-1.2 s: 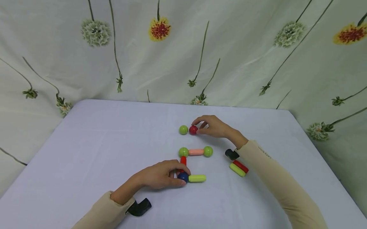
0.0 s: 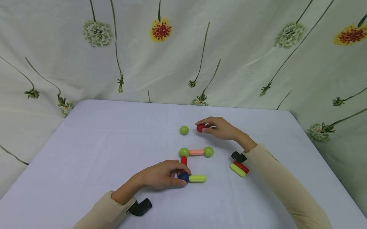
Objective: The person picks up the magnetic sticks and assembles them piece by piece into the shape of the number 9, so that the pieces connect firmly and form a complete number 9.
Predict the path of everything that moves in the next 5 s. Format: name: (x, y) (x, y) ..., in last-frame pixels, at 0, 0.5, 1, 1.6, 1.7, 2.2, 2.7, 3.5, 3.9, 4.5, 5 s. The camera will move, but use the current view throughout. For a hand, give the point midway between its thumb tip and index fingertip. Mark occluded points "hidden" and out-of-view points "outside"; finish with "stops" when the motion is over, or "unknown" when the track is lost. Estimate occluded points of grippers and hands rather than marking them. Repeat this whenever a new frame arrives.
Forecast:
red magnetic ball: (201, 128) (208, 131) (213, 142) (215, 162) (214, 165) (212, 170) stops
right hand: (192, 128) (199, 132) (204, 144) (206, 163) (205, 165) (203, 171) (204, 171) (223, 163) (232, 162) (231, 162) (227, 159)

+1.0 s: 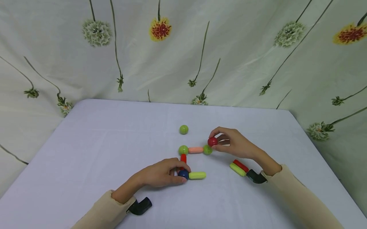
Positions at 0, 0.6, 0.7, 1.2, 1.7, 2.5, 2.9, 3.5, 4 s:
red magnetic ball: (213, 142) (215, 161) (214, 164) (211, 170) stops
right hand: (204, 144) (206, 162) (205, 165) (203, 171) (204, 171) (222, 162) (231, 161) (230, 162) (227, 159)

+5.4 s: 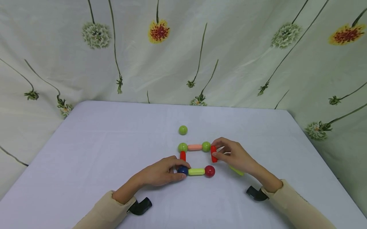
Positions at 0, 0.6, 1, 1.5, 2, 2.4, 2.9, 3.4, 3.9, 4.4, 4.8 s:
right hand: (205, 151) (201, 153) (201, 149) (200, 148) (199, 149) (199, 150) (199, 149) (203, 147) (211, 154) (224, 163) (227, 165)

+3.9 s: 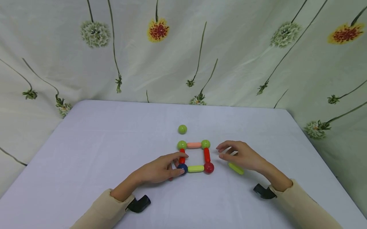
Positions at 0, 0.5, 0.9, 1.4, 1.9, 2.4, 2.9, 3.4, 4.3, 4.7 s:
yellow-green magnetic stick: (236, 169) (236, 169) (237, 168) (236, 168) (234, 167) (227, 173) (219, 178) (217, 180) (212, 181) (212, 181)
right hand: (210, 153) (223, 162) (227, 164) (226, 166) (224, 166) (217, 170) (210, 175) (209, 176) (206, 175) (206, 174)

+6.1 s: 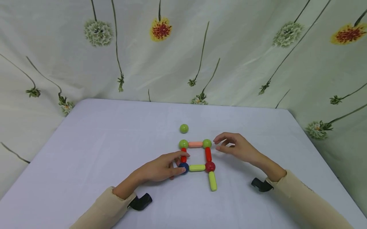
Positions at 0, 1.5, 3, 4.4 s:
green magnetic ball: (184, 128) (184, 128) (193, 124) (214, 165)
right hand: (208, 145) (180, 128) (184, 125) (204, 165)

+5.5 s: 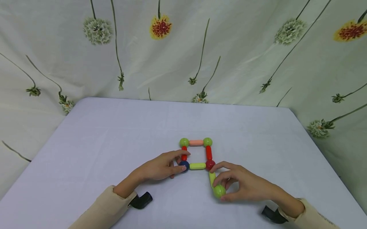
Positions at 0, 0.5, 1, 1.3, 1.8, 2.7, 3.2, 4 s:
left hand: (181, 162) (181, 162) (181, 162) (181, 160) (180, 157) (180, 157) (179, 157) (156, 158)
right hand: (209, 193) (209, 196) (207, 196) (206, 193) (204, 188) (200, 156) stops

